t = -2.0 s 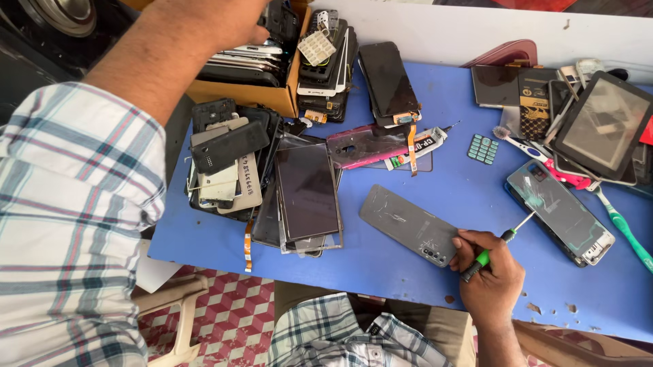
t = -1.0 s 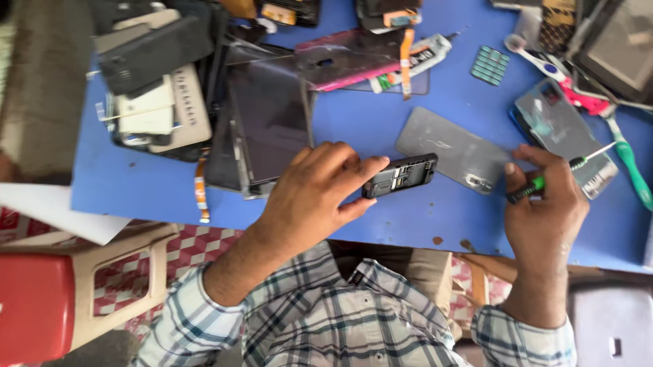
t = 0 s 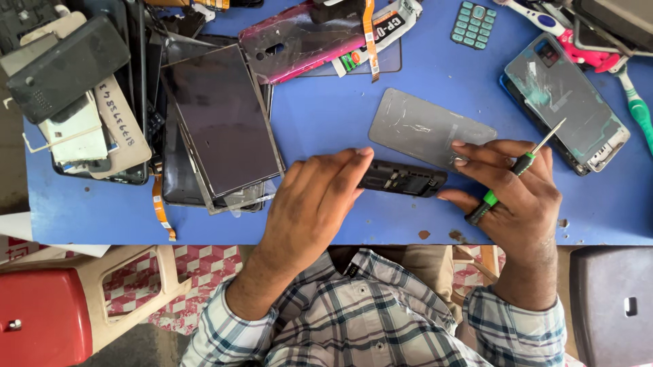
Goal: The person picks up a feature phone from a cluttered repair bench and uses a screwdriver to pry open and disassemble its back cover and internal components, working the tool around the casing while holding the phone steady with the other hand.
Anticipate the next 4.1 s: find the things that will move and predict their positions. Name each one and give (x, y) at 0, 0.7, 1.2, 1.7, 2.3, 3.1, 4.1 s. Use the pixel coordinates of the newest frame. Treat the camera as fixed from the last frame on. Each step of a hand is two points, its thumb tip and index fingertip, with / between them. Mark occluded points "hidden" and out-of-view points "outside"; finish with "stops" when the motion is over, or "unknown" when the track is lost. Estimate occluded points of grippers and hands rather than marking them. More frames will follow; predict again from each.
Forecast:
black feature phone: (398, 179) (409, 180) (406, 181) (402, 178) (404, 175) (403, 149) (410, 141)
green and black screwdriver: (515, 172) (515, 175) (502, 177) (482, 178) (489, 168) (497, 152) (536, 117)
left hand: (361, 189)/(366, 148) (385, 202)/(384, 160) (387, 201)/(385, 159) (382, 195)/(385, 157) (381, 196)/(386, 153) (381, 179)/(380, 148) (388, 175)/(370, 138)
right hand: (438, 197)/(467, 166) (440, 214)/(463, 170) (421, 214)/(443, 170) (419, 207)/(435, 172) (425, 196)/(446, 153) (448, 162)/(455, 138) (485, 117)/(473, 114)

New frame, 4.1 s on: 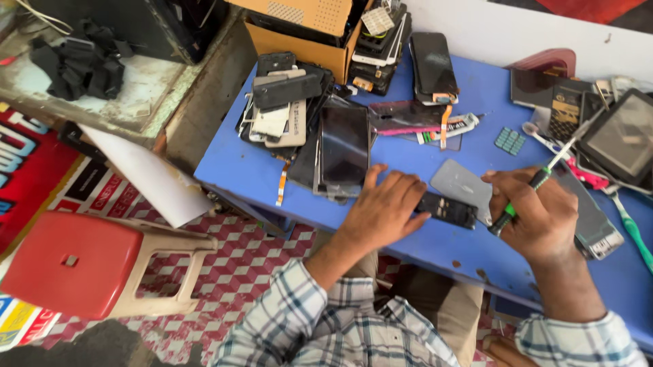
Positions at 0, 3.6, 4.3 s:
green and black screwdriver: (531, 187) hidden (490, 166)
left hand: (426, 218)/(422, 186) (498, 313)/(487, 305) (328, 100)/(326, 91)
right hand: (500, 184)/(493, 175) (493, 185)/(489, 189) (472, 159)/(472, 163)

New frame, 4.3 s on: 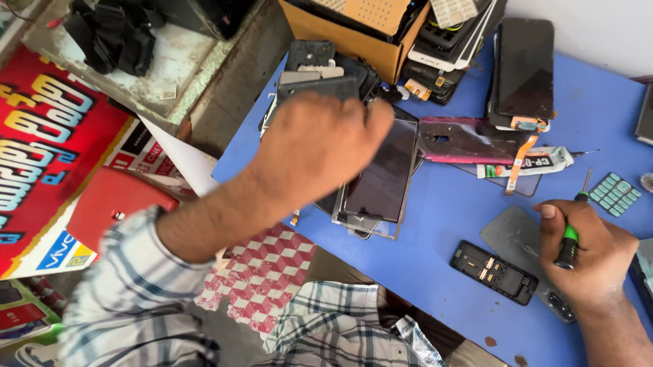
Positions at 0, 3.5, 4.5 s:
green and black screwdriver: (573, 222) (566, 215) (564, 212)
brown cardboard box with lid: (357, 31) hidden outside
right hand: (550, 208)/(548, 210) (537, 202)/(544, 205) (536, 202)/(542, 206)

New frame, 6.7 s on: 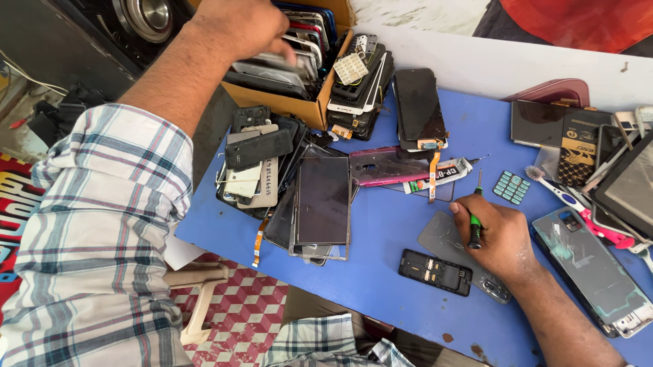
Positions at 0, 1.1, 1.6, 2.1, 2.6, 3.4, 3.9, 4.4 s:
left hand: (291, 64)/(269, 36) (263, 46)/(272, 39) (264, 44)/(275, 40) (270, 99)/(264, 51) (261, 58)/(268, 42) (244, 39)/(253, 23) (257, 40)/(261, 30) (303, 32)/(304, 24)

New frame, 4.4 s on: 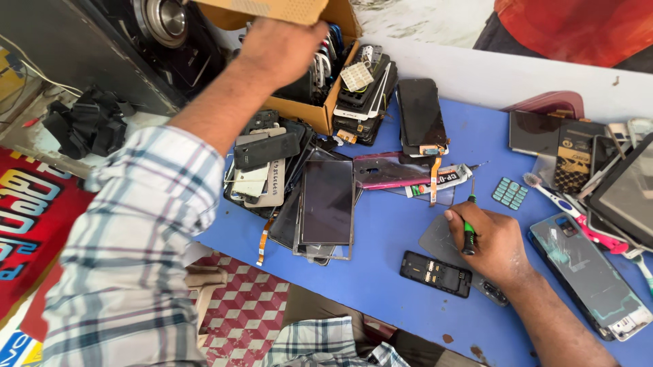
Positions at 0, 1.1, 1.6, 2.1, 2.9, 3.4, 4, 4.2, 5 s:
brown cardboard box with lid: (291, 66) (295, 63) (292, 64) (289, 65) (286, 60) (290, 62) (290, 65) (288, 63) (296, 98)
left hand: (312, 42)/(314, 34) (334, 28)/(329, 14) unknown

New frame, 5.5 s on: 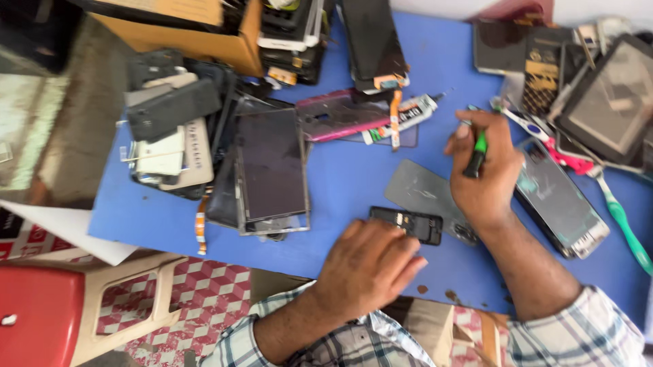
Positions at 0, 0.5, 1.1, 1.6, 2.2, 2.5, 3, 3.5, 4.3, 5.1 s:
black feature phone: (406, 225) (405, 226) (377, 202) (374, 200) (377, 195) (376, 193) (371, 196) (365, 200) (340, 219) (359, 208)
green and black screwdriver: (479, 145) (449, 155) (433, 172) (425, 176) (442, 176) (442, 177) (432, 176) (425, 186) (389, 205) (401, 191)
left hand: (426, 263)/(413, 242) (401, 247)/(397, 207) (375, 214)/(361, 192) (369, 213)/(356, 195) (375, 219)/(358, 195) (369, 221)/(343, 187) (363, 221)/(332, 181) (362, 225)/(327, 180) (351, 238)/(298, 192) (358, 226)/(326, 176)
right hand: (463, 126)/(463, 123) (434, 149)/(432, 132) (397, 193)/(403, 165) (387, 208)/(397, 179) (386, 209)/(405, 178) (385, 215)/(404, 180) (380, 219)/(394, 182) (380, 227)/(393, 187) (369, 244)/(373, 200) (375, 248)/(372, 189)

